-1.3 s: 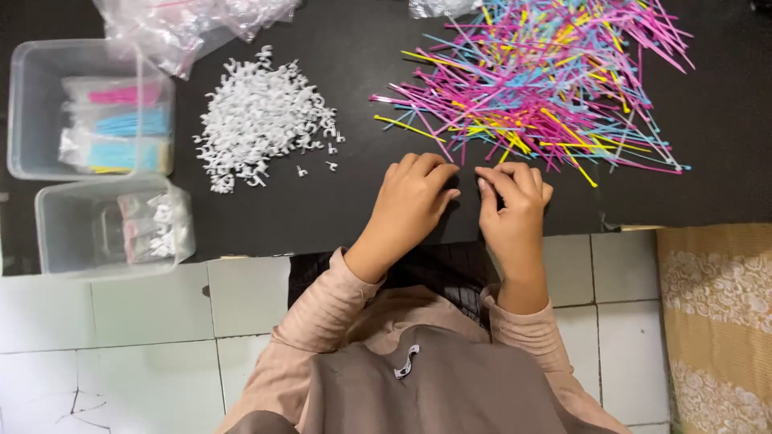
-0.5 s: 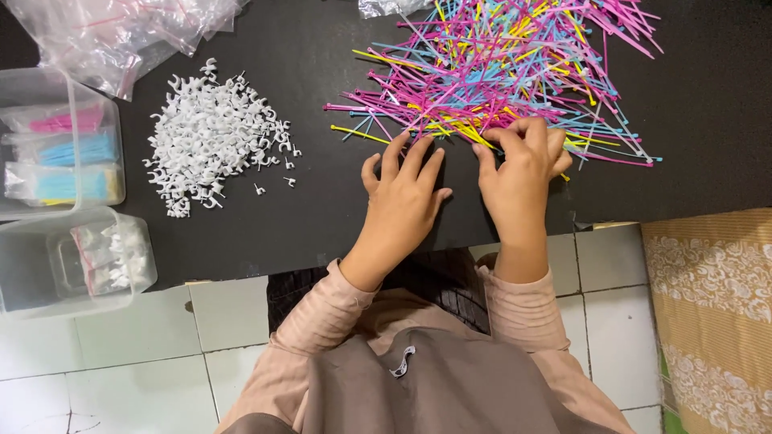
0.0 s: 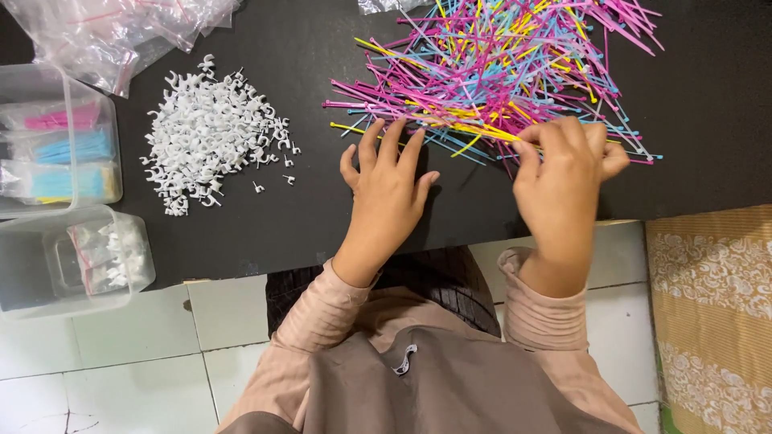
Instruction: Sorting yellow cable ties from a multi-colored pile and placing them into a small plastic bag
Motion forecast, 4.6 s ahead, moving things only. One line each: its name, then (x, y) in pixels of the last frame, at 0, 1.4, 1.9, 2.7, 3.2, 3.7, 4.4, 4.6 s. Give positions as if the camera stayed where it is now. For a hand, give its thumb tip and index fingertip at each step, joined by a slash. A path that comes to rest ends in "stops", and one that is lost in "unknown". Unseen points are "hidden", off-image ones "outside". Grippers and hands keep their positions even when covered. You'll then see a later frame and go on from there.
yellow cable tie: hidden (467, 157) (486, 160) (450, 202) (427, 228) (426, 237) stops
yellow cable tie: hidden hidden hidden hidden hidden (455, 140) (439, 152) (432, 187)
left hand: (435, 172)/(421, 134) (454, 166)/(447, 152) (438, 183)/(431, 143) (427, 204)/(433, 168) (404, 230)/(407, 222) (439, 171)/(444, 154) (397, 172)/(406, 164) (382, 197)/(393, 197)
right hand: (516, 145)/(523, 145) (457, 149)/(455, 145) (493, 167)/(497, 157) (479, 186)/(475, 187) (449, 214)/(448, 213) (478, 172)/(476, 155) (477, 175)/(472, 161) (459, 196)/(474, 169)

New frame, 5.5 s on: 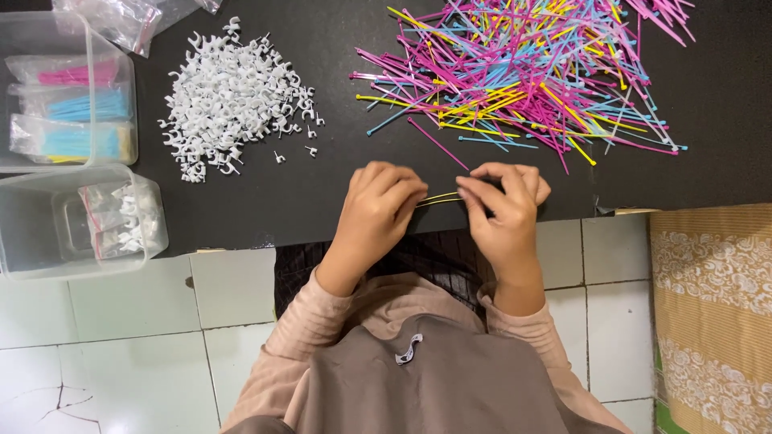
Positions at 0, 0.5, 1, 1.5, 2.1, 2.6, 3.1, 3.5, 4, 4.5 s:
yellow cable tie: (479, 130) (459, 124) (454, 126) (453, 147) (443, 193) (439, 192) (427, 192) (427, 192) (427, 192) hidden
yellow cable tie: (390, 101) (390, 101) (390, 101) (390, 101) (390, 101) (390, 101) (387, 100) (389, 114) (417, 179) (439, 192)
left hand: (422, 190)/(425, 192) (442, 128)/(445, 123) (438, 127)/(441, 122) (426, 153)/(431, 150) (409, 210)/(411, 204) (420, 201)/(413, 183) (375, 122)/(374, 95) (355, 129)/(367, 118) (379, 194)/(402, 186) (415, 206)/(427, 203)
right hand: (460, 184)/(459, 181) (465, 130)/(462, 120) (464, 132)/(460, 125) (469, 139)/(468, 133) (456, 191)/(455, 191) (454, 189)/(451, 182) (412, 145)/(404, 122) (410, 147)/(404, 128) (428, 186)/(428, 170) (452, 196)/(452, 191)

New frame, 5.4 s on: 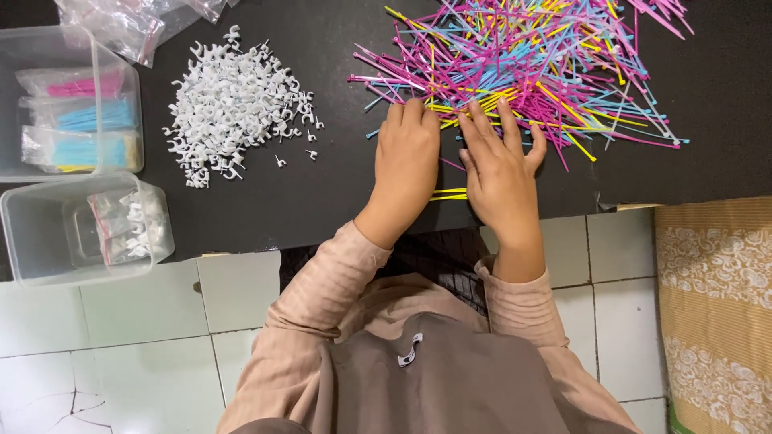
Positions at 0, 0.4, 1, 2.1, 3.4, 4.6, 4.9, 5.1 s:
yellow cable tie: (449, 111) (431, 126) (443, 191) (447, 189) (447, 189) hidden hidden hidden
yellow cable tie: hidden hidden (469, 124) (447, 121) (447, 122) (454, 188) hidden hidden
left hand: (425, 129)/(429, 124) (392, 141)/(391, 141) (420, 200)/(422, 200) (433, 135)/(427, 129) (440, 126)/(429, 120) (436, 184)/(429, 178) (461, 163)/(465, 135) (455, 159)/(457, 126)
right hand: (463, 148)/(460, 118) (473, 146)/(469, 115) (459, 195)/(460, 193) (466, 148)/(457, 125) (461, 139)/(455, 121) (477, 168)/(474, 167) (478, 126)/(469, 117) (472, 125)/(472, 109)

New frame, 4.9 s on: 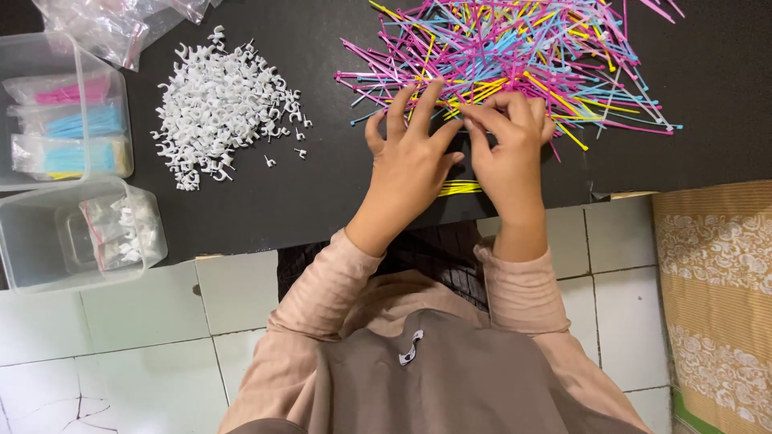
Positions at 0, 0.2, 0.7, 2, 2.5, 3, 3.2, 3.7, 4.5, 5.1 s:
yellow cable tie: (454, 108) (456, 107) (453, 109) (486, 145) (429, 185) (452, 175) (452, 175) (452, 175) hidden hidden
yellow cable tie: hidden hidden hidden hidden hidden hidden (469, 110) (478, 110) (433, 177) (449, 176)
left hand: (453, 156)/(456, 129) (447, 153)/(447, 119) (422, 135)/(408, 109) (450, 175)/(447, 163) (418, 198)/(418, 194) (434, 183)/(431, 177) (449, 167)/(446, 157) (440, 150)/(436, 139) (408, 187)/(406, 185) (438, 150)/(429, 141)
right hand: (468, 119)/(459, 110) (463, 118)/(462, 102) (491, 116)/(490, 113) (476, 147)/(467, 144) (440, 187)/(441, 187) (465, 142)/(466, 139) (465, 121)/(472, 115) (483, 112)/(488, 115) (453, 173)/(455, 174) (458, 142)/(454, 125)

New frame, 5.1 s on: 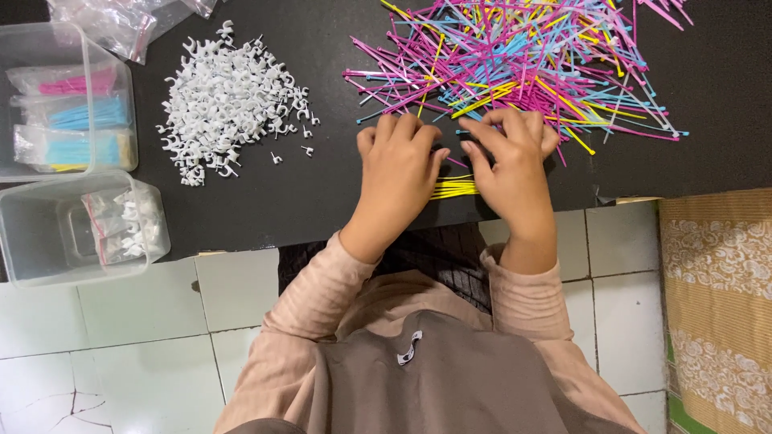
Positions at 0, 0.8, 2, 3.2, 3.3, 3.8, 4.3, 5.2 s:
yellow cable tie: (482, 99) (458, 96) (443, 130) (433, 175) (433, 175) (433, 175) (433, 175) hidden
yellow cable tie: hidden hidden (443, 125) (443, 125) (443, 125) (443, 125) (431, 126) (426, 177)
pink cable tie: (455, 162) (455, 162) (455, 162) (413, 164) (411, 159) hidden hidden hidden
left hand: (445, 151)/(437, 141) (443, 137)/(440, 126) (420, 133)/(422, 132) (395, 159)/(397, 158) (395, 159)/(395, 159) (408, 129)/(411, 113) (407, 131)/(409, 131) (409, 189)/(408, 182)
right hand: (465, 143)/(462, 126) (469, 90)/(463, 95) (463, 138)/(462, 126) (438, 164)/(436, 159) (431, 161)/(427, 153) (481, 96)/(476, 94) (446, 132)/(444, 124) (441, 180)/(439, 177)

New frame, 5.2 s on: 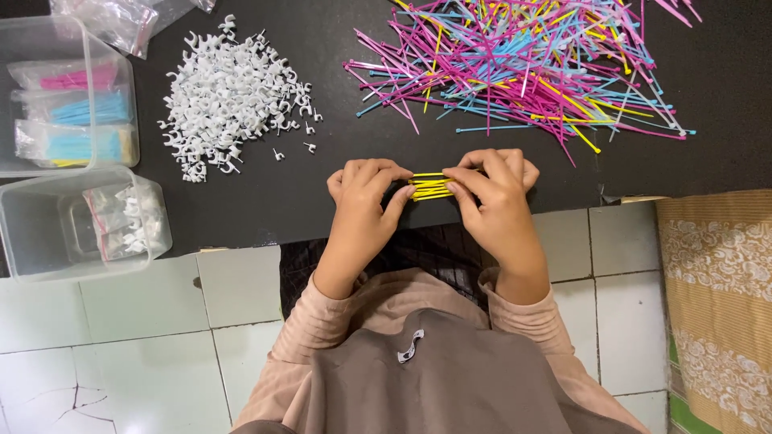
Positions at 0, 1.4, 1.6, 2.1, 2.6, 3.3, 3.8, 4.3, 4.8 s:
yellow cable tie: (431, 175) (447, 171) (447, 171) hidden hidden hidden hidden hidden hidden
yellow cable tie: (579, 133) (588, 132) (590, 132) (553, 113) (539, 115) (546, 103) (451, 120) (416, 132) (437, 169)
yellow cable tie: hidden (563, 94) (563, 94) (563, 94) (553, 100) (589, 82) (463, 92) (448, 109) (445, 109)
left hand: (413, 187)/(412, 181) (559, 158)/(573, 140) (565, 155)/(581, 146) (507, 125)/(513, 131) (498, 130)/(503, 133) (484, 120)/(499, 122) (405, 145)/(410, 143) (378, 154)/(383, 149) (419, 175)/(422, 176)
right hand: (446, 179)/(444, 176) (587, 151)/(595, 153) (576, 158)/(581, 162) (575, 114)/(584, 95) (561, 110)/(568, 101) (617, 97)/(616, 101) (492, 91)/(489, 97) (490, 108)/(488, 101) (448, 166)/(445, 167)

